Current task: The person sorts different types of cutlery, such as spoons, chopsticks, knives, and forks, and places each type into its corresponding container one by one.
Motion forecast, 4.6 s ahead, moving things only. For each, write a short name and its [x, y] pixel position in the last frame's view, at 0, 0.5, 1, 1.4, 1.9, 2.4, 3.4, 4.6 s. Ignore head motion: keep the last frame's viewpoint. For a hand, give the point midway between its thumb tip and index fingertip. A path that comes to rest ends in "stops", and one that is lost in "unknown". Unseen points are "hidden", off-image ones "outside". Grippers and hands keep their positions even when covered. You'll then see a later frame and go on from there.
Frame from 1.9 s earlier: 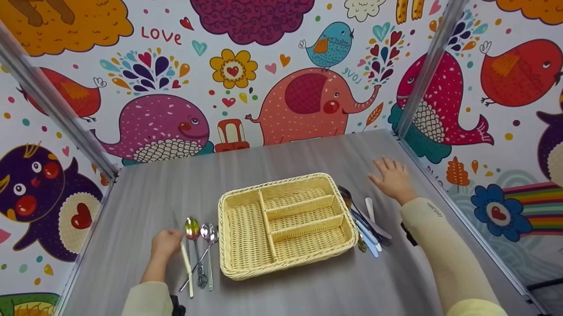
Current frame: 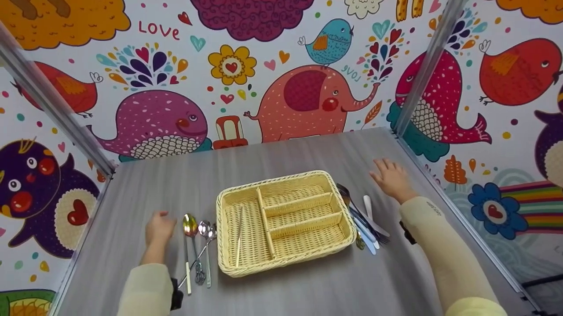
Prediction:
metal chopstick with cream handle: [186, 264] [187, 264] [182, 255] [214, 222] [243, 227] [242, 226] [243, 237] [243, 237]
left hand: [171, 222] [183, 263] [182, 255] [214, 222] [245, 232] [245, 235] [235, 219] [219, 219]

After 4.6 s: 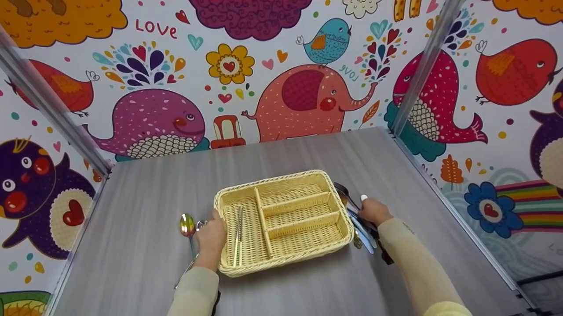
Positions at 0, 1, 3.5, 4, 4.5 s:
dark metal fork: [357, 211] [298, 186] [289, 199] stops
right hand: [362, 218] [309, 188] [359, 211] [357, 215] [355, 216]

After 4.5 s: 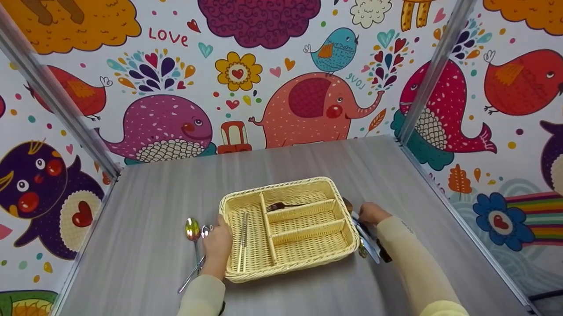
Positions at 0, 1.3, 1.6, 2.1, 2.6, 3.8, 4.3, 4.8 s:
pale gray plastic knife: [364, 224] [374, 208] [370, 201] [359, 183] [332, 177] [308, 253] stops
right hand: [361, 225] [369, 212] [365, 205] [352, 186] [327, 181] [304, 259] [306, 224] [356, 211]

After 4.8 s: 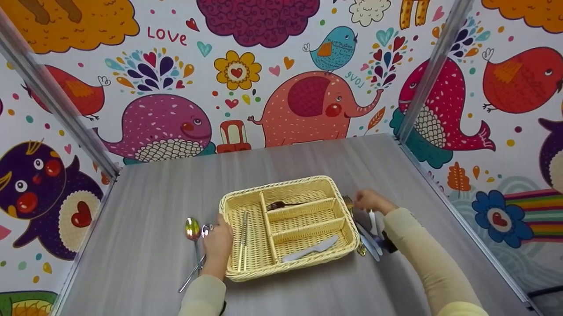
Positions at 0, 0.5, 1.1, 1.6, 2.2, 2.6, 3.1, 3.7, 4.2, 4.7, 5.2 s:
fork with light blue handle: [362, 231] [363, 232] [362, 223] [361, 217] [363, 194] [334, 175] [309, 188] [303, 200] stops
right hand: [356, 210] [361, 229] unknown

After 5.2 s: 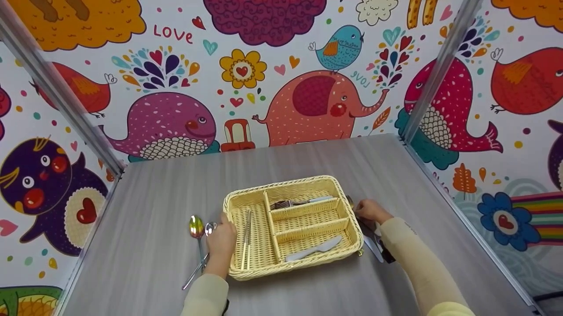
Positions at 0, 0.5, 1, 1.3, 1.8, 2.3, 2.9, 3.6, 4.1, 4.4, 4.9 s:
gold fork: [357, 224] [357, 222] [358, 221] [360, 214] [361, 193] [319, 181] [303, 193] [304, 198] stops

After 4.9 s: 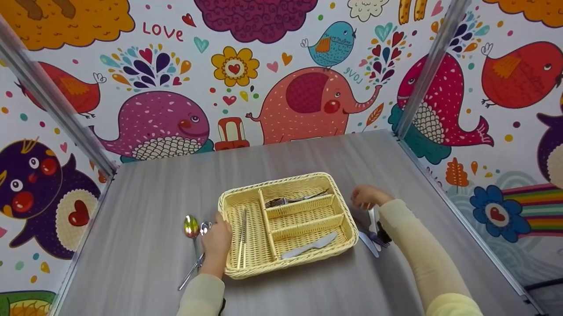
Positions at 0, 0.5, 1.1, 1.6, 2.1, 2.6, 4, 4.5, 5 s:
shiny dark blue fork: [370, 233] [368, 231] [361, 200] [330, 177] [308, 187] [300, 196] stops
right hand: [351, 208] [356, 227] [355, 205] [329, 184] [307, 191] [298, 197] [333, 179] unknown

